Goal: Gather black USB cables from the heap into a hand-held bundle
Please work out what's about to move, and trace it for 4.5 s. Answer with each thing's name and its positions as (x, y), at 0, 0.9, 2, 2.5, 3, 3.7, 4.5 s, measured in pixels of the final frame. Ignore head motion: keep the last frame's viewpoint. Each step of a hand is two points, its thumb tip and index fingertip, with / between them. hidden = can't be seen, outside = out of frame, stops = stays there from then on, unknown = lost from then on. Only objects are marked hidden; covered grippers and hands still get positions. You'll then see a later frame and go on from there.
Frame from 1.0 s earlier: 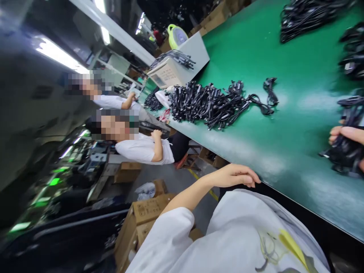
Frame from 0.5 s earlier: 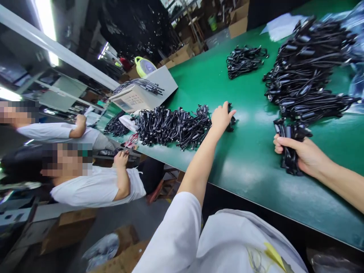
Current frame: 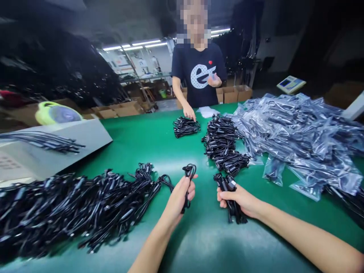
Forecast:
bundle of black USB cables: (230, 197) (177, 135) (185, 138) stops
coiled black USB cable: (187, 187) (175, 185) (214, 207) (211, 203) (209, 208) (211, 210) (214, 214)
left hand: (191, 176)/(198, 177) (178, 171)/(192, 173) (213, 203)/(211, 201) (211, 201)/(208, 199) (206, 198)/(203, 189) (204, 196)/(209, 188) (207, 198)/(214, 190)
right hand: (217, 193)/(218, 192) (171, 137)/(173, 133) (218, 218)/(214, 220) (215, 214)/(215, 223) (214, 220)/(210, 219) (214, 219)/(212, 216) (214, 215)/(215, 221)

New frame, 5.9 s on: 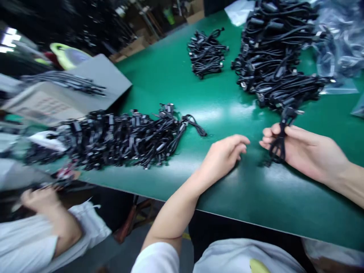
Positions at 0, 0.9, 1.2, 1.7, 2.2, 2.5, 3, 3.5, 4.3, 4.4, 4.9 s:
coiled black USB cable: (280, 139) (292, 149) (283, 161) (279, 162) (282, 161) (278, 164) (281, 162) (277, 156) (296, 137) (295, 138) (294, 139)
coiled black USB cable: (195, 125) (273, 147) (267, 164) (262, 161) (259, 156) (257, 160) (258, 159) (260, 161) (278, 141) stops
left hand: (242, 146)/(247, 144) (249, 146)/(247, 137) (255, 150)/(255, 137) (249, 144)/(247, 133) (243, 140)/(239, 125) (246, 141)/(238, 133) (245, 142)/(234, 133) (250, 147)/(244, 136) (265, 160)/(263, 162) stops
right hand: (281, 126)/(277, 131) (268, 142)/(255, 141) (261, 159)/(251, 167) (260, 156)/(248, 161) (260, 159)/(248, 165) (256, 163)/(246, 169) (257, 161)/(245, 167) (259, 154)/(249, 158) (275, 127)/(276, 133) stops

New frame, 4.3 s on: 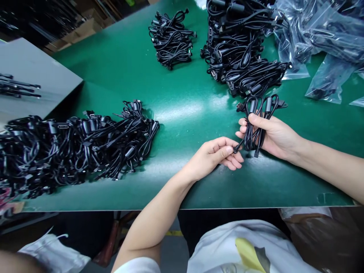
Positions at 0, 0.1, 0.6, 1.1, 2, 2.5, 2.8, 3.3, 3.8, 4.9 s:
coiled black USB cable: (264, 121) (264, 122) (263, 123) (261, 127) (258, 142) (253, 143) (253, 144) (254, 145) (253, 146) (253, 149)
coiled black USB cable: (250, 127) (249, 128) (250, 128) (251, 134) (248, 145) (241, 145) (241, 145) (242, 147) (241, 150) (243, 153)
coiled black USB cable: hidden hidden hidden (148, 127) (216, 144) (223, 149) (224, 150) (225, 150) (226, 154) (233, 164)
left hand: (239, 148)/(239, 150) (239, 148)/(239, 150) (240, 150)/(240, 151) (160, 129)/(151, 124) (203, 128)/(210, 127) (219, 147)/(211, 140) (213, 146)/(213, 138) (207, 145)/(212, 124) (212, 141)/(217, 125) (213, 141)/(224, 128)
right hand: (246, 114)/(248, 120) (245, 115)/(247, 121) (244, 116)/(246, 121) (240, 131)/(238, 135) (236, 147)/(224, 139) (229, 155)/(228, 153) (230, 155)/(230, 152) (230, 155)/(231, 153) (229, 157)/(231, 155) (229, 161)/(233, 159)

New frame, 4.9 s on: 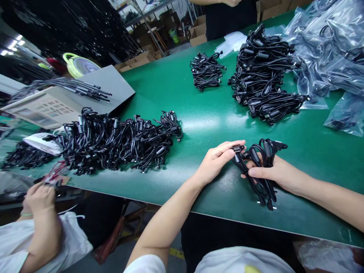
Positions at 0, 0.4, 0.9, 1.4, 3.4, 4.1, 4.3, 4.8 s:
coiled black USB cable: (268, 165) (278, 150) (279, 149) (276, 149) (277, 151) (271, 160) stops
coiled black USB cable: (259, 167) (268, 154) (272, 151) (268, 151) hidden hidden hidden hidden
coiled black USB cable: (249, 174) (258, 152) (260, 146) (258, 145) (264, 154) (258, 160) (256, 162) (260, 160)
coiled black USB cable: hidden hidden hidden hidden (185, 124) (241, 159) stops
left hand: (233, 151)/(244, 142) (248, 164)/(245, 153) (259, 176)/(242, 176) (258, 175)/(242, 176) (189, 127)/(191, 122) (238, 149)/(227, 148) (238, 147)/(229, 151) (236, 146)/(235, 145)
right hand: (246, 171)/(249, 171) (255, 147)/(252, 143) (257, 145)/(251, 137) (256, 144)/(252, 137) (254, 151)/(254, 150) (244, 168)/(249, 166) stops

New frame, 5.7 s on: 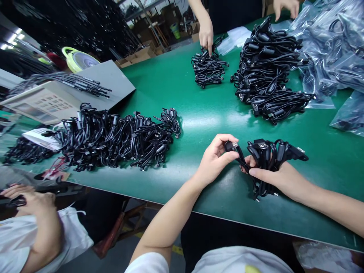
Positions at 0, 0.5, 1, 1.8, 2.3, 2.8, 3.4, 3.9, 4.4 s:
coiled black USB cable: (278, 163) (277, 167) (279, 163) (291, 145) (285, 142) (284, 141) stops
coiled black USB cable: (243, 162) (245, 167) (245, 173) (268, 148) (265, 144) (263, 144) (262, 144) (259, 145) (261, 148)
left hand: (239, 154)/(237, 141) (232, 145)/(242, 138) (236, 151)/(246, 147) (260, 186)/(255, 168) (256, 173)/(251, 167) (257, 171)/(254, 164) (257, 171)/(253, 165) (260, 170)/(259, 163) (262, 173)/(261, 169)
right hand: (247, 170)/(246, 165) (250, 174)/(249, 170) (250, 172)/(248, 167) (268, 141)/(264, 138) (265, 140)/(261, 136) (263, 139)/(261, 136) (263, 139)/(259, 136) (260, 140)/(256, 139) (262, 141)/(258, 141)

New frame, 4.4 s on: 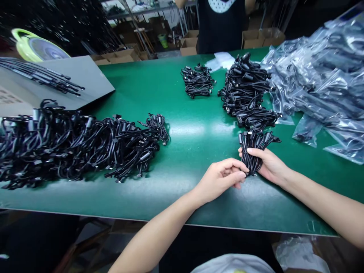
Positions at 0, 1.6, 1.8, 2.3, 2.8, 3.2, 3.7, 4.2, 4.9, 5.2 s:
coiled black USB cable: hidden (152, 132) (165, 140) (232, 154) (235, 164) (234, 163) (234, 162) (232, 161) (234, 159) (235, 159)
left hand: (248, 174)/(246, 172) (241, 166)/(241, 161) (240, 172)/(243, 165) (225, 153)/(216, 150) (226, 152)/(226, 153) (224, 152)/(223, 153) (228, 153)/(223, 152) (227, 156)/(225, 147) (225, 158)/(227, 148) (226, 158)/(228, 151)
right hand: (245, 148)/(242, 148) (139, 127)/(146, 131) (152, 136)/(165, 137) (230, 163)/(232, 152) (227, 170)/(228, 172) (226, 170)/(226, 172) (227, 172)/(228, 173) (227, 171)/(228, 172) (230, 166)/(230, 168) (232, 167)/(232, 169)

